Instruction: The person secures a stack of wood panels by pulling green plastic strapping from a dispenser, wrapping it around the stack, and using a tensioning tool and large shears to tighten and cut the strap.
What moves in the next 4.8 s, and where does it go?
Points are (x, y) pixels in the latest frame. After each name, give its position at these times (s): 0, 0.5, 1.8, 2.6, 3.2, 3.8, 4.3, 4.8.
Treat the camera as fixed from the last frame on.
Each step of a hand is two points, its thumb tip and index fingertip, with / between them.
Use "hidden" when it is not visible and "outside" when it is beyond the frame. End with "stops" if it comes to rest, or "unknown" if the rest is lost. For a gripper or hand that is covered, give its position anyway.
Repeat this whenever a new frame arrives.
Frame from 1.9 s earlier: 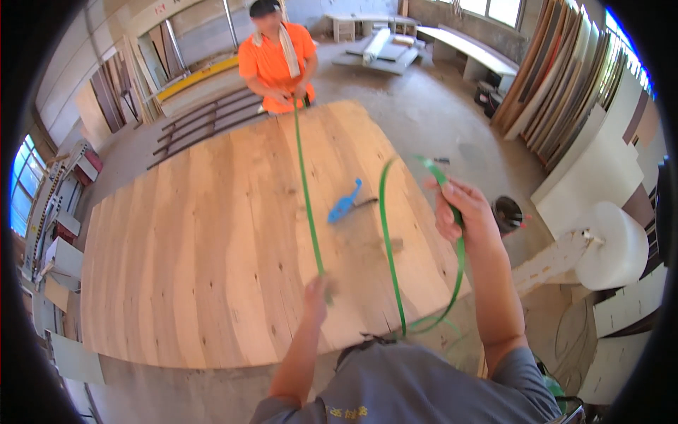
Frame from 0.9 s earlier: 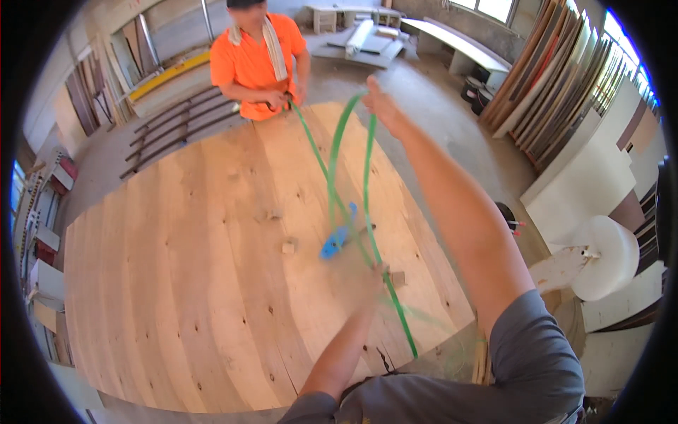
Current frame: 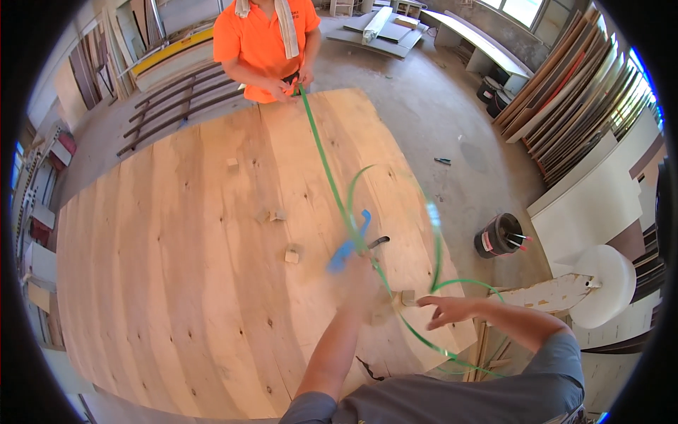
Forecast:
green plastic strap: (358, 242) (358, 244) (373, 259) (373, 254) (349, 238) (348, 235) (337, 231) (339, 244)
blue strap tensioning tool: (345, 250) (345, 250) (345, 250) (345, 250) (345, 250) (345, 250) (345, 250) (329, 218)
left hand: (373, 255)/(370, 251) (362, 238)/(363, 239) (382, 297)/(390, 298) (397, 301)/(404, 306) (380, 304)/(390, 309) (370, 302)/(365, 299) (314, 219)/(295, 214) (324, 227)/(316, 233)
right hand: (429, 327)/(425, 304) (417, 328)/(410, 348) (390, 192)/(387, 190) (359, 197)/(361, 202) (342, 223)/(342, 229) (343, 224)/(344, 229) (337, 229)/(337, 234) (339, 236)/(339, 242)

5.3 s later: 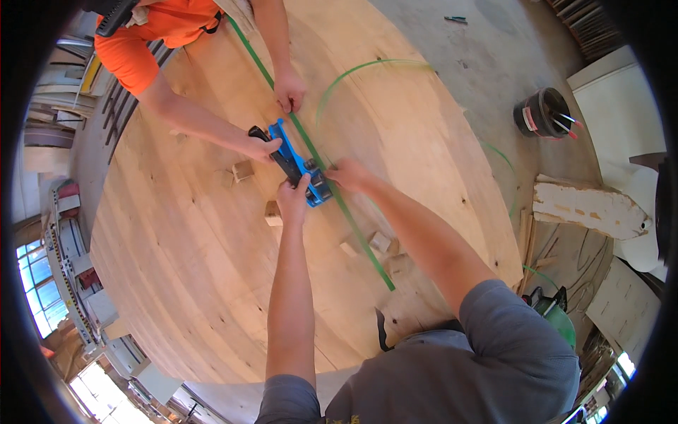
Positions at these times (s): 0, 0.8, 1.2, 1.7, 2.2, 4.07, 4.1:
green plastic strap: (335, 191) (331, 178) (329, 179) (328, 178) (326, 180) (339, 174) (337, 173)
blue strap tensioning tool: (302, 170) (284, 125) (284, 119) stops
left hand: (309, 176)/(306, 180) (288, 139)/(288, 144) (321, 195)/(325, 207) (315, 201)/(324, 209) (317, 198)/(326, 206) (356, 197)/(364, 199) (355, 196)/(365, 198)
right hand: (326, 173)/(335, 181) (328, 171)/(340, 180) (326, 173)/(334, 180) (325, 172)/(335, 181) (323, 176)/(335, 176) (341, 148)/(339, 158) (342, 144)/(339, 153)

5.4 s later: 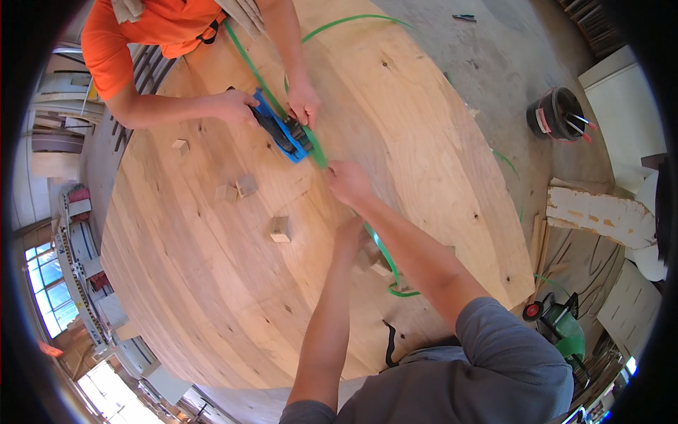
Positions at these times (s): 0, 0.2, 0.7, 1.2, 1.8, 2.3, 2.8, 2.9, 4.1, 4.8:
green plastic strap: (321, 161) (345, 198) (341, 197) (334, 190) (331, 202) (370, 213) (374, 192) (367, 187) (365, 169) (391, 206)
blue strap tensioning tool: (284, 132) (284, 132) (284, 132) (284, 132) (289, 135) (288, 141) (288, 141) (288, 141) (299, 117) (285, 112)
left hand: (361, 217)/(369, 218) (362, 218)/(369, 219) (361, 219)/(367, 221) (311, 180)/(310, 182) (290, 157)/(286, 149) (375, 234)/(377, 233) (389, 225)/(395, 218) (390, 227)/(395, 223) (312, 140)/(305, 132) (377, 266)/(359, 245)
right hand: (331, 168)/(334, 174) (326, 153)/(329, 155) (321, 151)/(322, 153) (324, 148)/(330, 152) (316, 163)/(318, 163) (407, 259)/(408, 259) (417, 269)/(417, 271) (419, 267)/(421, 264) (348, 146)/(348, 132) (463, 230)/(460, 219)

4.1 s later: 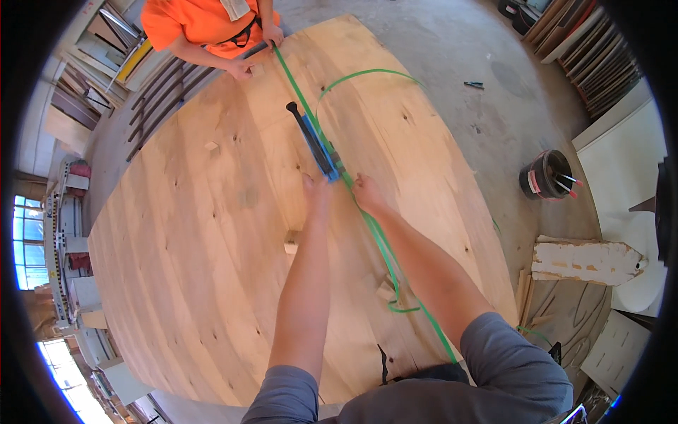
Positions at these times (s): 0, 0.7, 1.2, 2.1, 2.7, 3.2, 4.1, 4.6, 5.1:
green plastic strap: (363, 212) (384, 247) (384, 247) (397, 296) (404, 302) (406, 314) (422, 330) (422, 330) (420, 344)
blue strap tensioning tool: (322, 153) (310, 146) stops
cardboard corner protector: hidden (380, 289) (362, 311) (451, 342) (450, 354) (455, 358) (446, 356) stops
cardboard corner protector: (359, 287) (359, 287) (355, 314) (440, 369) (426, 367) (429, 365) (447, 379) (435, 316) (419, 306)
left hand: (326, 176)/(319, 170) (371, 291)/(357, 270) (367, 319)/(357, 305) (450, 352)/(449, 349) (443, 347)/(439, 342) (438, 348)/(434, 346) (437, 373)/(435, 366) (405, 316)/(405, 313) (417, 310)/(415, 301)
right hand: (355, 186)/(356, 175) (449, 260)/(446, 251) (425, 386)/(423, 378) (454, 345)/(453, 339) (453, 355)/(452, 353) (452, 364)/(460, 355) (444, 384)/(442, 381) (434, 316)/(430, 313) (419, 305)/(416, 304)

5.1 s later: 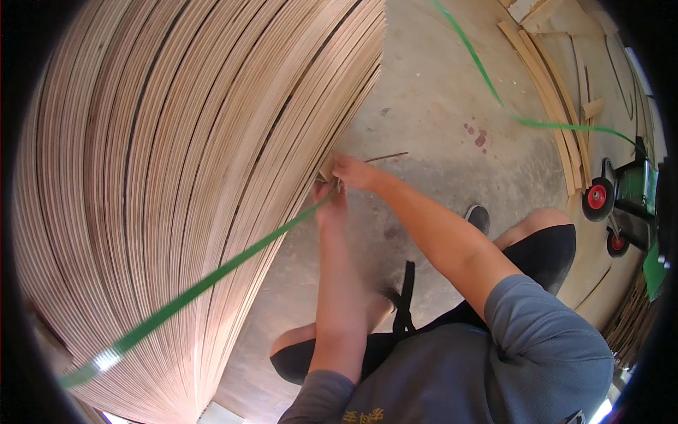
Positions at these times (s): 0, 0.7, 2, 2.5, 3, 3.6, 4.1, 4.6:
green plastic strap: (217, 276) (224, 294) (91, 226) (77, 277) (128, 215) (48, 213) (124, 171) (179, 55)
cardboard corner protector: hidden hidden hidden (65, 276) (85, 258) stops
cardboard corner protector: (328, 170) (324, 175) (335, 170) (329, 167) (328, 166) (327, 165) (333, 164) (341, 164)
left hand: (332, 181)/(324, 167) (319, 182)/(318, 175) (375, 375)/(385, 352) unknown
right hand: (330, 169)/(330, 170) (323, 173)/(324, 168) (336, 172)/(332, 163) (333, 172)/(327, 164) (329, 170)/(327, 159) (328, 168)/(331, 162) (337, 161)/(335, 153) (335, 152)/(328, 148)

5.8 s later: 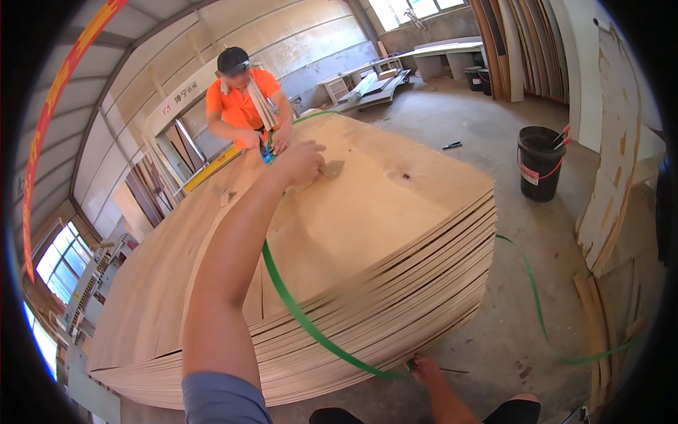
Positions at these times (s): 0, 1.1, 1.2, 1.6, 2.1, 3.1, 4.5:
green plastic strap: (286, 297) (296, 282) (292, 281) (308, 281) (311, 272) (337, 283) (314, 269)
cardboard corner protector: (305, 178) (272, 273) (272, 273) (278, 284) (313, 297) (315, 291) (313, 306)
left hand: (314, 166)/(321, 153) (253, 254)/(273, 233) (243, 265)/(253, 237) (288, 306)/(285, 271) (303, 319)/(291, 284) (312, 315)/(298, 271) (306, 320)/(286, 264)

